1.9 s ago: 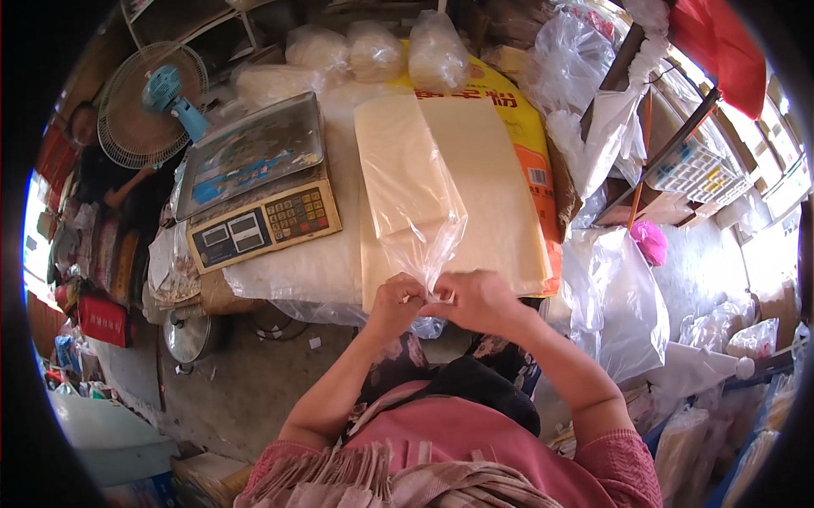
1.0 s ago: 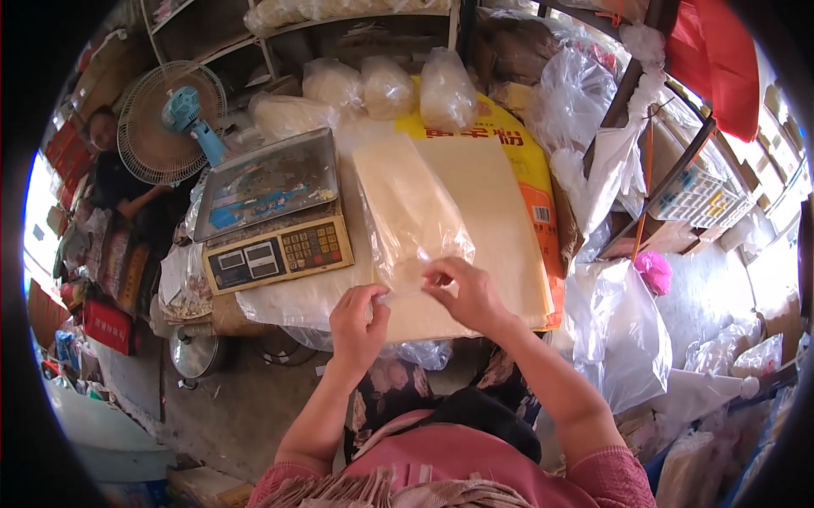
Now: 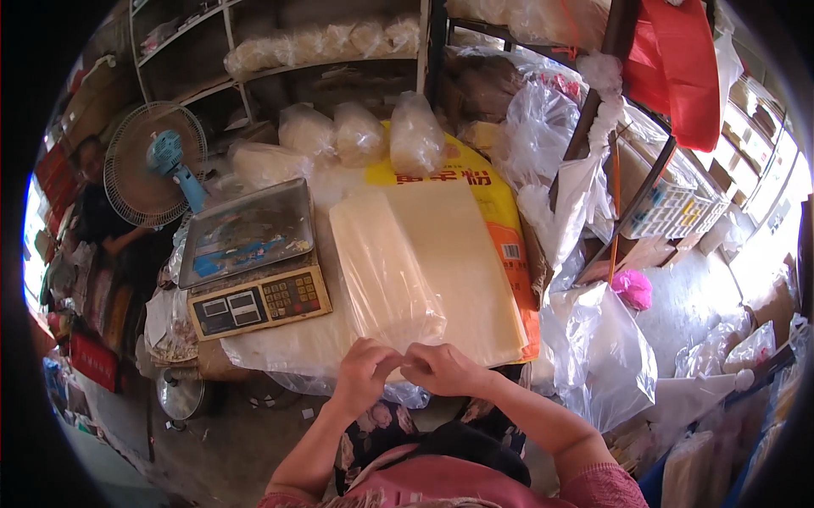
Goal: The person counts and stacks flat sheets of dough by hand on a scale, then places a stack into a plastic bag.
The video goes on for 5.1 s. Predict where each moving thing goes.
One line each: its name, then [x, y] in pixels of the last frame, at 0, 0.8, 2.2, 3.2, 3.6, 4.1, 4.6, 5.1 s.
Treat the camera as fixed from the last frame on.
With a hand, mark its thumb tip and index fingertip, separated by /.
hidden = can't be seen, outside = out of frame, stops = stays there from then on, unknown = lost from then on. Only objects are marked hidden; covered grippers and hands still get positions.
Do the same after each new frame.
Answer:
folded dough stack wrapped in clear plastic: [385, 267] [391, 244] [393, 249] [393, 249] [393, 249] [393, 249] [393, 249] [417, 256]
clear plastic bag: hidden hidden [438, 347] [447, 337] [400, 395] [414, 333] [477, 297] [456, 210]
left hand: [399, 360]/[395, 359] [372, 327]/[368, 301] [413, 374]/[415, 369] [377, 361]/[372, 342] [340, 326]/[327, 299] [329, 285]/[334, 278] [397, 333]/[402, 330] [335, 239]/[343, 237]
right hand: [412, 370]/[411, 365] [596, 335]/[570, 338] [465, 340]/[466, 336] [533, 315]/[524, 303] [446, 443]/[454, 429] [468, 260]/[457, 255] [480, 290]/[471, 284] [462, 280]/[450, 269]

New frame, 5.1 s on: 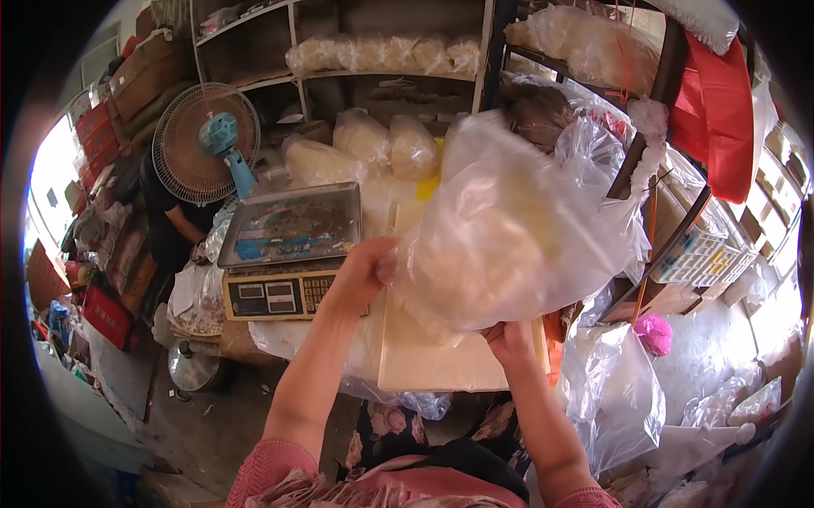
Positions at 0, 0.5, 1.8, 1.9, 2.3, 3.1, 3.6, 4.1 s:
folded dough stack wrapped in clear plastic: [460, 273] [515, 358] [426, 270] [426, 272] [417, 286] [412, 286] [414, 294] [440, 282]
clear plastic bag: [502, 235] [525, 355] [418, 273] [417, 275] [407, 291] [405, 291] [408, 299] [439, 285]
left hand: [384, 245]/[393, 244] [450, 293]/[447, 279] [441, 369]/[450, 356] [439, 370]/[448, 364] [441, 375]/[445, 374] [449, 378]/[448, 367] [453, 384]/[452, 378] [416, 328]/[415, 314]
right hand: [498, 301]/[488, 290] [523, 325]/[506, 319] [450, 343]/[443, 336] [452, 349]/[447, 343] [459, 389]/[474, 389] [455, 377]/[461, 367] [464, 387]/[464, 382] [492, 332]/[489, 324]

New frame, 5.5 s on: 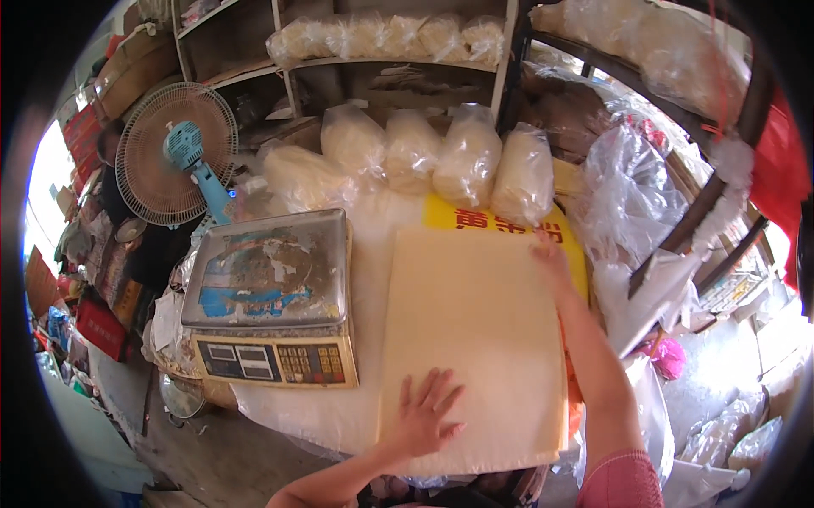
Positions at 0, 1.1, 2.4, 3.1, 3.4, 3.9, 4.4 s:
thin pale dough sheet: [473, 340] [473, 340] [489, 329] [470, 382] [472, 366] [484, 373] [464, 382]
left hand: [464, 425]/[465, 387] [391, 460]/[369, 420] [413, 448]/[416, 423] [381, 400]/[376, 387] [427, 435]/[422, 403] [401, 435]/[407, 425] [396, 431]/[388, 404]
right hand: [533, 253]/[541, 234] [501, 445]/[508, 426] [505, 454]/[491, 431] [560, 421]/[562, 404] [547, 387]/[568, 363] [453, 443]/[448, 413] [508, 434]/[510, 421]

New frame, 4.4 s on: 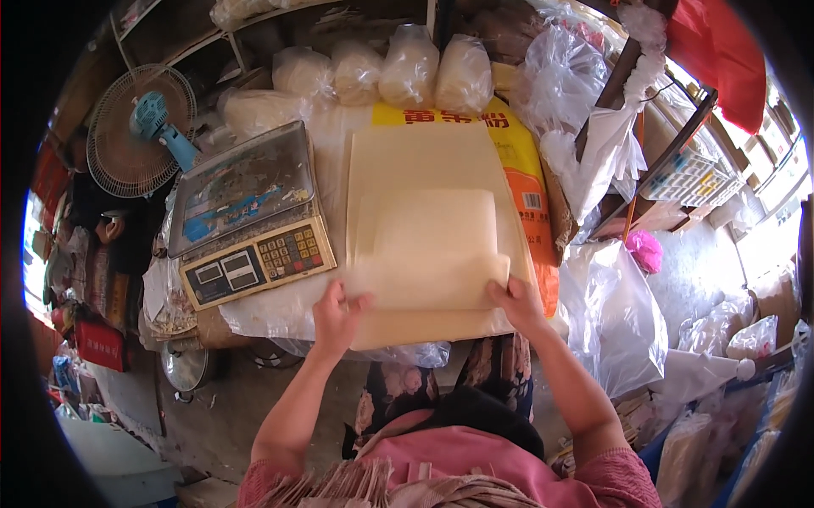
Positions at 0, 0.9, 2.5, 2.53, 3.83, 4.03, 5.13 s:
thin pale dough sheet: [430, 251] [441, 254] [236, 189] stops
thin pale dough sheet: [426, 159] [426, 159] [456, 175] [453, 151] [435, 258] [440, 249] [431, 257]
left hand: [376, 307]/[364, 284] [409, 257]/[395, 226] [410, 319]/[404, 285] [408, 319]/[401, 286] [372, 312]/[374, 289] [371, 300]/[369, 275] [377, 264]/[367, 246]
right hand: [485, 296]/[484, 284] [484, 248]/[493, 222] [486, 214]/[473, 200] [506, 190]/[486, 170] [450, 288]/[450, 258] [418, 299]/[409, 265] [494, 272]/[502, 267]

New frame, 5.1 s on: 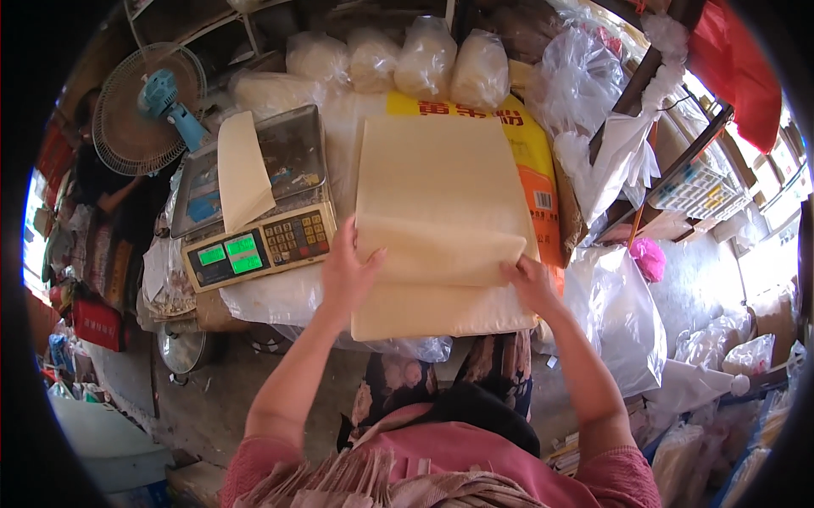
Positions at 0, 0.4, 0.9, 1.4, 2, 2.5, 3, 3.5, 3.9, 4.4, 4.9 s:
thin pale dough sheet: [439, 251] [444, 253] [383, 214] [247, 169] stops
thin pale dough sheet: [439, 178] [439, 178] [439, 178] [439, 178] [439, 178] [430, 177] [424, 224] [449, 211] [446, 250] [442, 238] [418, 239]
left hand: [385, 255]/[375, 236] [416, 250]/[407, 220] [368, 254]/[341, 210] [245, 180]/[229, 163] [279, 228]/[275, 204] [412, 314]/[417, 290] [414, 314]/[420, 288] [392, 296]/[375, 261] [393, 283]/[381, 252] [402, 289]/[400, 261] [362, 269]/[322, 230]
right hand: [501, 269]/[508, 266] [480, 258]/[494, 223] [436, 255]/[442, 225] [450, 290]/[448, 279] [401, 314]/[406, 312] [483, 218]/[467, 194] [486, 229]/[467, 217] [479, 317]/[459, 298] [501, 222]/[508, 213] [463, 268]/[460, 240] [467, 295]/[443, 278]

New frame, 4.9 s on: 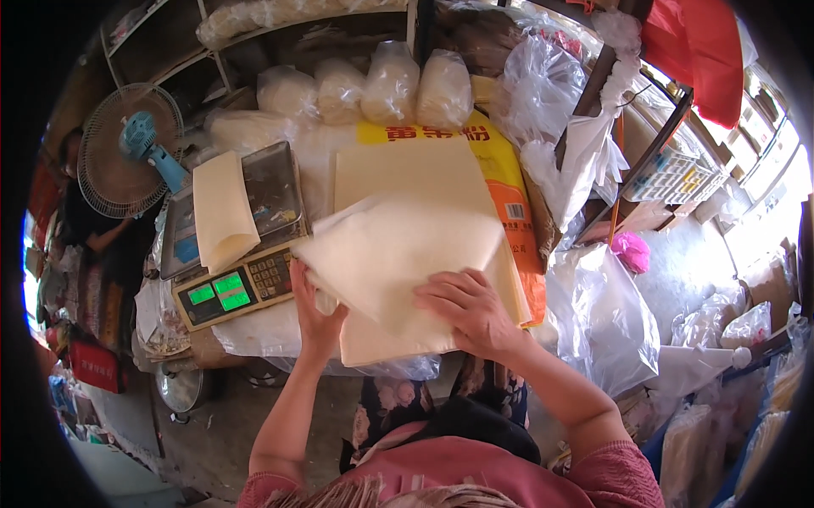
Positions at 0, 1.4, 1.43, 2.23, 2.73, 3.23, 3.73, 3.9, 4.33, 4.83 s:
thin pale dough sheet: [401, 260] [423, 251] [418, 248] [233, 194] [223, 198] stops
thin pale dough sheet: [410, 171] [410, 171] [410, 171] [410, 171] [397, 270] [399, 136] [407, 253] [395, 262] [413, 257] [431, 250]
left hand: [350, 293]/[309, 258] [404, 263]/[378, 230] [402, 263]/[374, 230] [227, 217]/[213, 201] [331, 308]/[333, 290] [402, 313]/[396, 284] [378, 338]/[378, 312] [354, 320]/[345, 300] [404, 319]/[386, 282] [374, 312]/[372, 278]
right hand: [452, 310]/[427, 296] [463, 267]/[468, 239] [461, 268]/[467, 241] [401, 345]/[396, 339] [414, 266]/[415, 259] [462, 124]/[441, 109] [459, 336]/[439, 325] [482, 286]/[480, 277] [440, 227]/[437, 205] [408, 297]/[387, 267]

